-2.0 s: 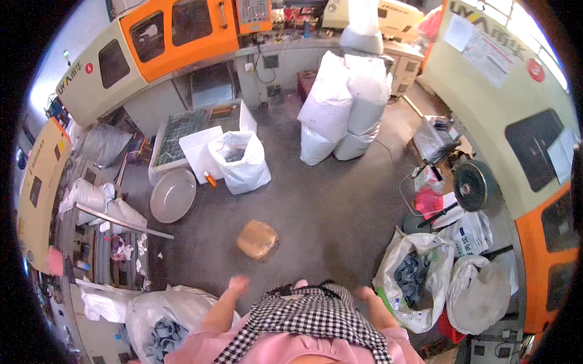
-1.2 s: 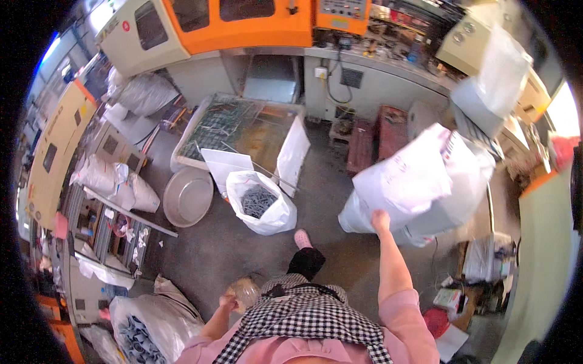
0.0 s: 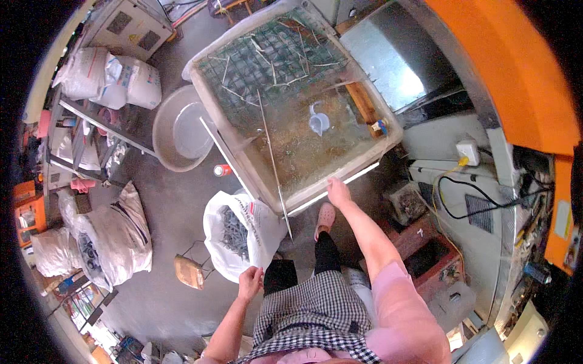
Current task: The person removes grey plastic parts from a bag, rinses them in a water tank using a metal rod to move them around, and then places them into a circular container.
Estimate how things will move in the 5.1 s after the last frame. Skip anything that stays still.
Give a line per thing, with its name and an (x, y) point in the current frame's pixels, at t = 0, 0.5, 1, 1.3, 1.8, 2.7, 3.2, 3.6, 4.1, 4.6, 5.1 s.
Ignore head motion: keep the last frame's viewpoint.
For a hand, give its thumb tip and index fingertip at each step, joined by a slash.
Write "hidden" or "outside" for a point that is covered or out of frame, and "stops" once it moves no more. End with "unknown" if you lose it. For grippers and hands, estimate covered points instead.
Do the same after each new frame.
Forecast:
grey plastic jug top with handle: (319, 122) (309, 127) (307, 130) (302, 143) (297, 153) (295, 152) (295, 153) (302, 157) (289, 129) stops
long thin metal rod: (274, 164) (274, 164) (274, 164) (274, 164) (274, 164) (274, 164) (274, 164) (274, 164) (274, 164) (279, 166) (284, 177)
left hand: (260, 269)/(262, 276) (268, 255)/(270, 259) (279, 227)/(278, 230) (304, 175)/(291, 159) (304, 176)/(303, 160) (306, 174)/(302, 161) (303, 170)/(298, 162) (276, 194)/(276, 187) (235, 237)/(227, 231) (239, 248)/(232, 241) (244, 261)/(237, 254)
right hand: (329, 185)/(330, 181) (309, 135)/(324, 126) (305, 138)/(318, 132) (307, 137)/(309, 142) (308, 159)/(308, 155) (305, 162)/(306, 153) (303, 164)/(306, 157) (307, 162)/(314, 158) (287, 157)/(294, 151) (281, 198)/(286, 194) (288, 201)/(292, 196)

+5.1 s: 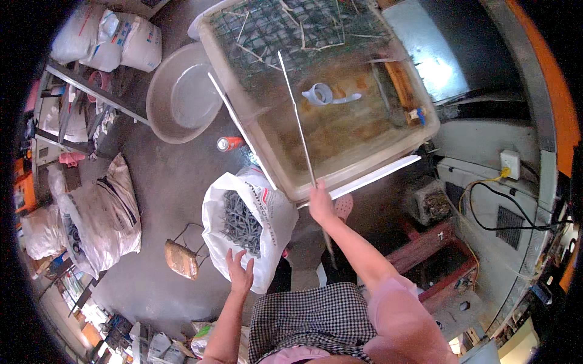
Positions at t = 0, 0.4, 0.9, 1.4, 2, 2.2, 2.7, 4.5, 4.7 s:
long thin metal rod: (307, 159) (369, 165) (360, 145) (345, 117) (348, 119) (359, 146) (304, 124) (269, 90) (269, 90)
left hand: (252, 261)/(244, 252) (270, 265)/(262, 254) (277, 262)/(269, 250) (279, 256)/(272, 243) (278, 256)/(272, 245) (261, 277)/(254, 268) (204, 298)/(197, 291) unknown
right hand: (312, 190)/(316, 183) (400, 240)/(403, 225) (389, 192)/(390, 182) (362, 148)/(364, 142) (368, 154)/(370, 146) (386, 211)/(388, 198) (318, 197)/(325, 182) (187, 142)/(194, 136) (176, 117)/(184, 109)

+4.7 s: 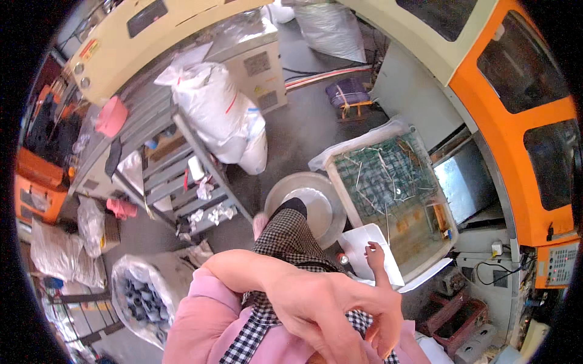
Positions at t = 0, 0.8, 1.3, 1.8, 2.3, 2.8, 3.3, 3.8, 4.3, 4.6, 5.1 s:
white mesh cloth: (355, 146) (355, 146) (355, 146) (355, 146) (355, 146) (355, 146) (355, 146) (355, 146) (355, 146) (355, 146) (368, 152)
left hand: outside outside outside outside (430, 65)/(430, 64) (334, 103)/(333, 104) (303, 122)/(301, 124) (316, 142)/(317, 145) (369, 159)/(369, 165) (368, 159)/(369, 165) (368, 141)/(363, 144)
right hand: (366, 250)/(368, 246) (337, 210)/(341, 211) (334, 189)/(335, 191) (359, 158)/(362, 159) (360, 158)/(361, 162) (318, 97)/(315, 100) (320, 88)/(320, 90) (317, 110)/(315, 112) (347, 146)/(352, 155) (341, 152)/(349, 156) (346, 171)/(348, 173)

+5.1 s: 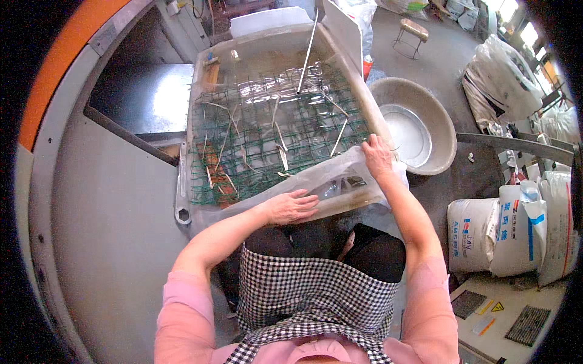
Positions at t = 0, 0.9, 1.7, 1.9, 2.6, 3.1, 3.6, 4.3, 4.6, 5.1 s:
white mesh cloth: (314, 180) (313, 150) (302, 158) (310, 149) stops
green wire grid: (273, 136) (281, 116) (274, 119) stops
pair of grey plastic jug tops: hidden hidden hidden hidden (340, 184) (353, 169) (356, 168) (392, 113) (401, 120) (410, 122)
bunch of grey plastic jug tops: hidden (304, 188) (310, 190) (309, 192) (313, 191) (305, 194) (307, 185) (310, 187) (309, 184) (311, 171)
left hand: (299, 215)/(315, 207) (277, 158)/(276, 144) (314, 191)/(304, 170) (315, 194)/(300, 167) (302, 205)/(305, 180) (287, 194)/(298, 180) (289, 197)/(298, 173) (302, 175)/(295, 170) (302, 170)/(297, 173) (297, 152)/(300, 157)
right hand: (366, 154)/(365, 149) (366, 149)/(361, 133) (339, 166)/(335, 158) (335, 166)/(332, 158) (352, 174)/(347, 167) (360, 158)/(359, 150) (368, 146)/(366, 149) (400, 120)/(398, 120) (415, 119)/(415, 121) (359, 174)/(353, 170)

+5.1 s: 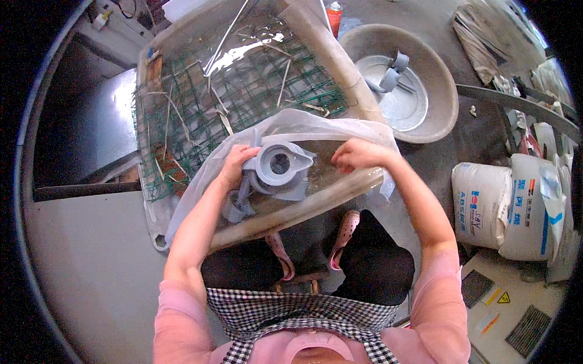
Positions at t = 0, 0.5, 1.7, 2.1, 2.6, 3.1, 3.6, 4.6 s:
bunch of grey plastic jug tops: (278, 169) (251, 151) (386, 51) (391, 79) hidden hidden hidden hidden
grey plastic jug top with handle: hidden hidden (320, 162) (362, 145) (398, 71) hidden hidden hidden
pair of grey plastic jug tops: hidden hidden hidden (331, 165) (331, 165) (334, 163) (308, 174) (304, 166)
left hand: (255, 150)/(261, 154) (206, 131)/(221, 129) (366, 24)/(375, 35) (290, 118)/(285, 129) (276, 201)/(264, 181) (294, 169)/(273, 155) (285, 172)/(281, 166) (238, 221)/(230, 187)
right hand: (341, 158)/(334, 152) (305, 130)/(311, 124) (328, 161)/(336, 144) (378, 136)/(366, 138) (400, 74)/(392, 76) (349, 154)/(347, 144) (327, 166)/(323, 163) (327, 155)/(315, 144)

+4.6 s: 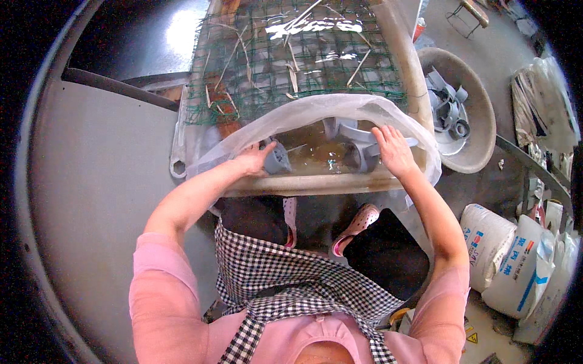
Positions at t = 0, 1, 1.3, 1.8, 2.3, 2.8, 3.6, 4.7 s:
pair of grey plastic jug tops: (353, 146) (455, 95) (447, 123) hidden hidden hidden hidden hidden
grey plastic jug top with handle: (276, 157) (265, 166) (267, 165) (269, 167) (276, 163) (309, 153) (306, 110) (444, 105)
pair of grey plastic jug tops: hidden hidden hidden hidden hidden (376, 143) (384, 118) (386, 97)
left hand: (267, 175)/(271, 140) (269, 160)/(263, 146) (273, 162)/(266, 149) (274, 166)/(270, 149) (281, 164)/(284, 148) (312, 152)/(316, 135) (312, 102)/(323, 91) (335, 102)/(331, 85)
right hand: (381, 144)/(375, 130) (445, 112)/(449, 112) (382, 149)/(378, 140) (376, 123)/(377, 114) (375, 126)/(376, 117) (381, 139)/(380, 144) (419, 132)/(409, 128) (376, 151)/(376, 135)

